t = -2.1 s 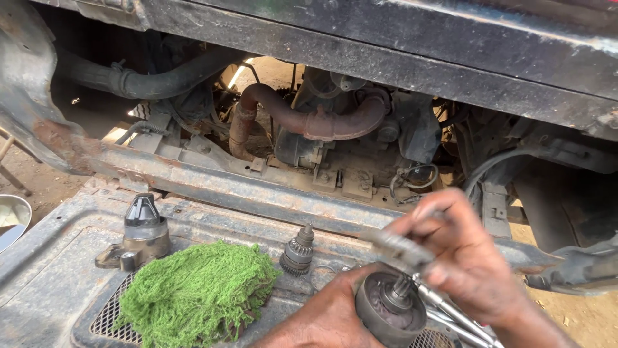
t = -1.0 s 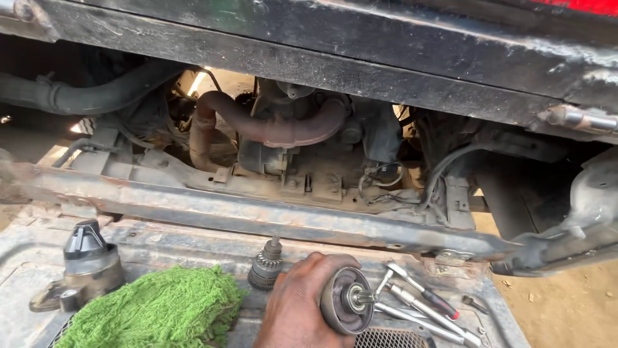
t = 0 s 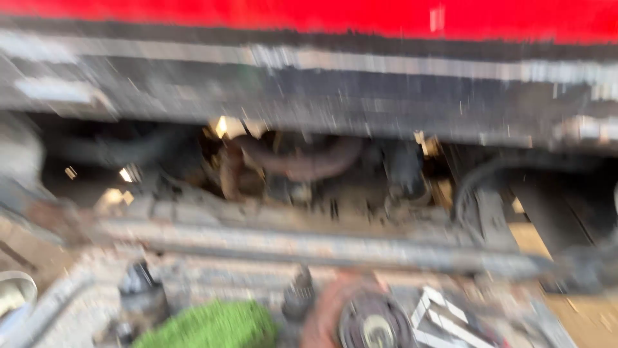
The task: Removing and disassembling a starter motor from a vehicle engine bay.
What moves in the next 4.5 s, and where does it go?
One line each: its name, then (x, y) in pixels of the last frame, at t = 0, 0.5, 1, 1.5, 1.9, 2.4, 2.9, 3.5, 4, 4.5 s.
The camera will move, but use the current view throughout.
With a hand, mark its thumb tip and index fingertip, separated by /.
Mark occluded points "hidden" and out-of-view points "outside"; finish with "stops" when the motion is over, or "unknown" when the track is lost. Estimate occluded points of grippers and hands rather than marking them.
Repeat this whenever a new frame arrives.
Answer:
dark cylindrical starter motor body: (375, 324) (341, 298) (344, 304) (338, 293) (412, 256) (415, 233) (409, 233) (400, 286) (389, 283) (390, 288)
left hand: (399, 342)/(373, 278) (302, 265)/(331, 255) (306, 264)/(342, 266) (291, 256)/(340, 257) (367, 286)/(378, 297) (296, 276)/(292, 265) (297, 283)/(293, 274) (380, 321)/(364, 302) (369, 303)/(351, 298) (337, 278)/(350, 318)
right hand: (613, 252)/(579, 259) (360, 328)/(372, 257) (362, 322)/(369, 288) (374, 325)/(359, 261) (399, 286)/(412, 217) (392, 247)/(407, 193) (385, 239)/(398, 190) (422, 252)/(397, 259) (411, 253)/(384, 262) (413, 304)/(403, 252)

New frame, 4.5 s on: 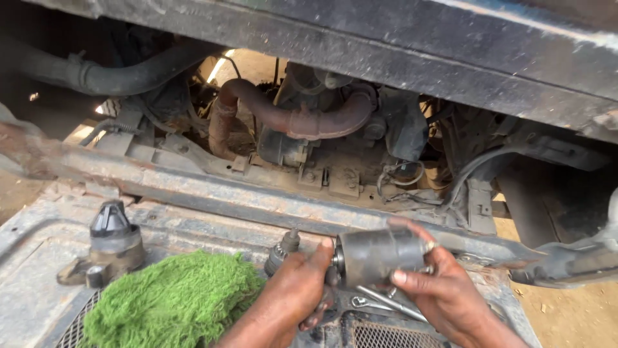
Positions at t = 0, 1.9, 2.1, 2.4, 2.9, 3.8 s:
dark cylindrical starter motor body: (379, 255) (394, 263) stops
green cotton waste rag: (174, 302) hidden hidden (114, 200) (181, 242) (131, 261)
left hand: (327, 241)/(335, 280) (283, 211)/(269, 174) (166, 261)/(174, 228) unknown

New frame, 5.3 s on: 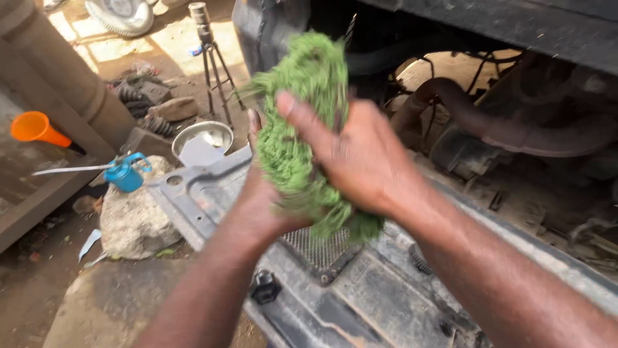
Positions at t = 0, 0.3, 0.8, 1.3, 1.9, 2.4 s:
green cotton waste rag: (307, 140) (310, 198) (328, 177) (343, 181) (333, 212) (237, 172)
left hand: (311, 125)/(331, 130) (323, 186)/(319, 159) (261, 144)/(227, 98) (407, 258)/(362, 168) (361, 203)/(318, 162) (237, 130)/(209, 104)
right hand: (294, 106)/(307, 150) (276, 171)/(288, 189) (333, 174)/(320, 168) (387, 133)/(333, 152) (313, 164)/(289, 177) (334, 289)/(317, 268)

